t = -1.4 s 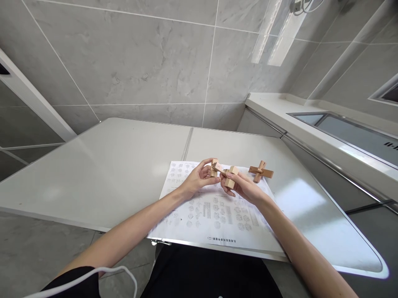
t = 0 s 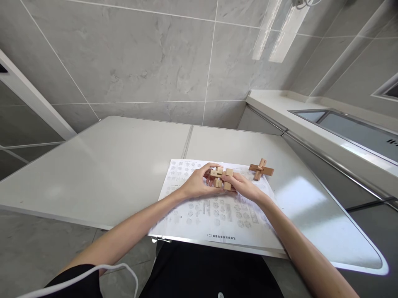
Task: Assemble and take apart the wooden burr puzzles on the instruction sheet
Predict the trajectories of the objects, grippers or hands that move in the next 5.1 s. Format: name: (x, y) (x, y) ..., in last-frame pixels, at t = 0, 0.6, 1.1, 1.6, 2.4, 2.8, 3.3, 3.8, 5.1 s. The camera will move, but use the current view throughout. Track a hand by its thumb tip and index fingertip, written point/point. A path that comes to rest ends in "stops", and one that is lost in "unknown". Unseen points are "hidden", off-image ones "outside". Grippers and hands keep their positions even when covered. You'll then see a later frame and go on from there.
light wooden burr puzzle body: (218, 176) (217, 177) (218, 177) (218, 177) (211, 167) (212, 167) (210, 165) (208, 164) (212, 169)
light wooden notched block: (228, 180) (230, 179) (232, 177) (233, 176) (231, 171) (230, 171) (228, 166) (227, 161) (222, 170)
left hand: (227, 192)/(223, 169) (226, 194)/(223, 171) (226, 194)/(223, 170) (226, 196)/(225, 170) (222, 178)/(215, 164) (222, 178)/(215, 164) (220, 175)/(213, 161) (220, 173)/(210, 157) (223, 182)/(215, 163)
right hand: (220, 176)/(226, 187) (221, 175)/(231, 187) (223, 172)/(231, 187) (223, 172)/(231, 186) (232, 160)/(230, 175) (233, 159)/(229, 172) (226, 169)/(224, 163) (230, 162)/(226, 169) (220, 174)/(222, 169)

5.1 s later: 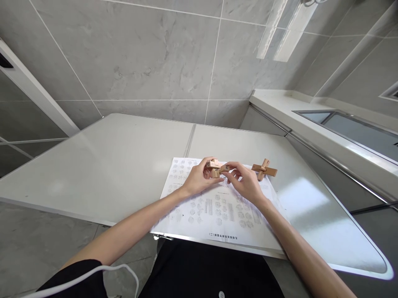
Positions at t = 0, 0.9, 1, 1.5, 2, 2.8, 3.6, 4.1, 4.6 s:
light wooden burr puzzle body: (215, 168) (216, 172) (216, 171) (218, 171) (219, 172) (236, 161) (245, 161) (246, 161) (243, 162)
left hand: (226, 180)/(218, 162) (227, 185)/(222, 165) (228, 185)/(222, 165) (228, 185)/(223, 164) (230, 187)/(225, 163) (219, 171)/(218, 175) (220, 173)/(218, 176) (222, 174)/(220, 174) (230, 182)/(231, 181)
right hand: (223, 173)/(224, 168) (222, 174)/(221, 171) (224, 172)/(221, 170) (226, 167)/(227, 179) (227, 166)/(228, 183) (236, 162)/(237, 166) (245, 160)/(244, 162) (235, 162)/(240, 166) (246, 156)/(245, 164)

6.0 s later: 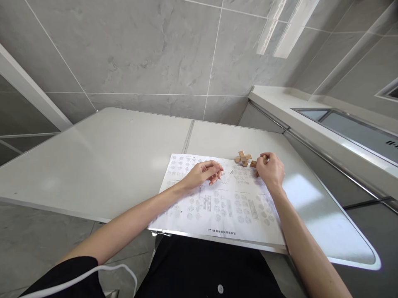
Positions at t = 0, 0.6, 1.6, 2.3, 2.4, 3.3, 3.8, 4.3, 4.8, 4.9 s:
flat brown notched slat: hidden hidden (265, 158) (244, 166) (240, 168) (225, 168) (224, 165) (220, 161) stops
flat brown slotted slat: (264, 161) (259, 168) (263, 161) (244, 166) (239, 168) (223, 170) (222, 167) (216, 166) stops
flat brown notched slat: (256, 164) (257, 164) (265, 155) (243, 164) (239, 167) (223, 168) (223, 165) (218, 165) stops
left hand: (223, 166)/(221, 175) (221, 165)/(223, 173) (223, 169)/(225, 176) (226, 171)/(224, 173) (227, 172)/(224, 171) (221, 166)/(218, 172) (219, 162)/(219, 165) (225, 174)/(218, 158) (224, 180)/(217, 155) (225, 180)/(217, 154)
right hand: (261, 159)/(260, 157) (265, 158)/(262, 156) (277, 150)/(273, 149) (248, 154)/(247, 153) (244, 156)/(243, 156) (231, 160)/(228, 164) (231, 161)/(235, 175) (224, 168)/(223, 172) (224, 168)/(221, 169) (224, 168)/(222, 168)

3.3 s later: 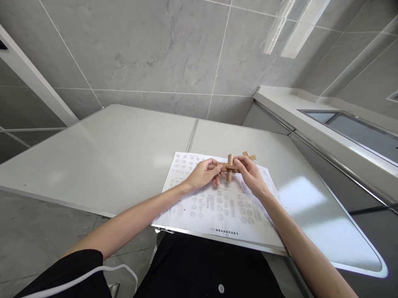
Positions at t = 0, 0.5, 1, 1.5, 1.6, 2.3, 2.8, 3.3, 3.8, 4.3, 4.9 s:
flat brown notched slat: (229, 167) (229, 164) (225, 160) (226, 161) (227, 161) (222, 170) (221, 169) (221, 172) (221, 168) stops
flat brown slotted slat: (229, 168) (228, 165) (221, 165) (221, 165) (222, 165) (220, 166) (221, 168) (222, 171) (222, 169) (223, 166) (223, 166)
flat brown notched slat: (229, 167) (228, 164) (223, 164) (223, 164) (223, 165) (221, 170) (221, 169) (221, 172) (224, 167) (228, 166) (228, 166)
left hand: (225, 165)/(222, 171) (223, 161)/(223, 164) (230, 173)/(222, 157) (228, 180)/(222, 154) (229, 180)/(222, 154) (229, 184)/(223, 157) (231, 186)/(224, 159) (231, 189)/(226, 161) (230, 183)/(227, 155) (232, 183)/(231, 164) (231, 181)/(233, 165)
right hand: (235, 160)/(232, 164) (235, 161)/(239, 175) (229, 167)/(226, 171) (228, 168)/(225, 168) (228, 167)/(226, 167) (231, 165)/(228, 168) (230, 165)/(229, 167) (230, 166)/(229, 170) (234, 163)/(234, 167) stops

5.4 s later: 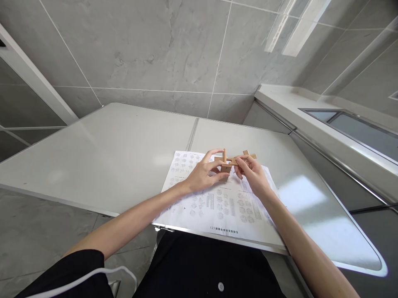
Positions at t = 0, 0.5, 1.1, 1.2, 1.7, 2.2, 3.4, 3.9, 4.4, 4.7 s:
flat brown notched slat: (225, 169) (210, 153) hidden hidden hidden hidden (192, 153) stops
flat brown slotted slat: (225, 159) (225, 161) (219, 166) (218, 165) (217, 166) (218, 166) (215, 169) (216, 170) (220, 167) (220, 167)
flat brown notched slat: (228, 161) (228, 161) (221, 165) (221, 165) (220, 167) (220, 167) (222, 168) stops
left hand: (230, 176)/(233, 169) (212, 153)/(212, 158) (198, 150)/(197, 153) (198, 150)/(196, 153) (196, 150)/(194, 154) (203, 151)/(203, 150) (228, 181)/(225, 159) (225, 180)/(225, 159) (230, 183)/(225, 157) (230, 183)/(225, 154)
right hand: (237, 158)/(236, 162) (238, 157)/(237, 162) (231, 159)/(230, 165) (231, 160)/(229, 165) (229, 160)/(228, 166) (230, 160)/(228, 166) (227, 162)/(225, 167) (227, 162)/(226, 167) (232, 160)/(229, 165) (233, 160)/(229, 164)

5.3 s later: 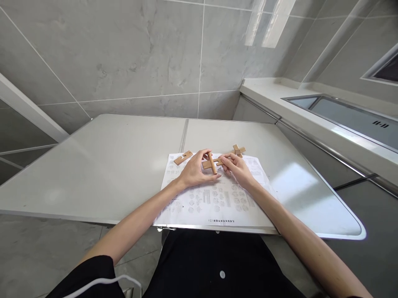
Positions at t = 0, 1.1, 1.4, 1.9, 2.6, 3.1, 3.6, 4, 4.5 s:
flat brown slotted slat: (212, 163) (207, 160) (206, 160) (205, 160) (200, 168) (200, 173) (200, 174) (200, 171) (193, 159)
flat brown notched slat: (215, 163) (216, 158) (216, 159) (214, 158) (214, 171) (210, 174) (208, 174) (205, 172) (194, 159)
left hand: (221, 177)/(213, 153) (215, 174)/(207, 151) (213, 175)/(206, 152) (211, 174)/(205, 151) (204, 182)/(208, 157) (204, 185)/(213, 165) (211, 189)/(215, 160) (203, 181)/(215, 160) (193, 163)/(198, 155)
right hand: (222, 157)/(220, 161) (224, 153)/(221, 158) (223, 153)/(220, 158) (223, 152)/(220, 158) (219, 156)/(216, 164) (214, 163)/(210, 164) (213, 163)/(209, 163) (214, 164)/(209, 160) (213, 167)/(208, 161)

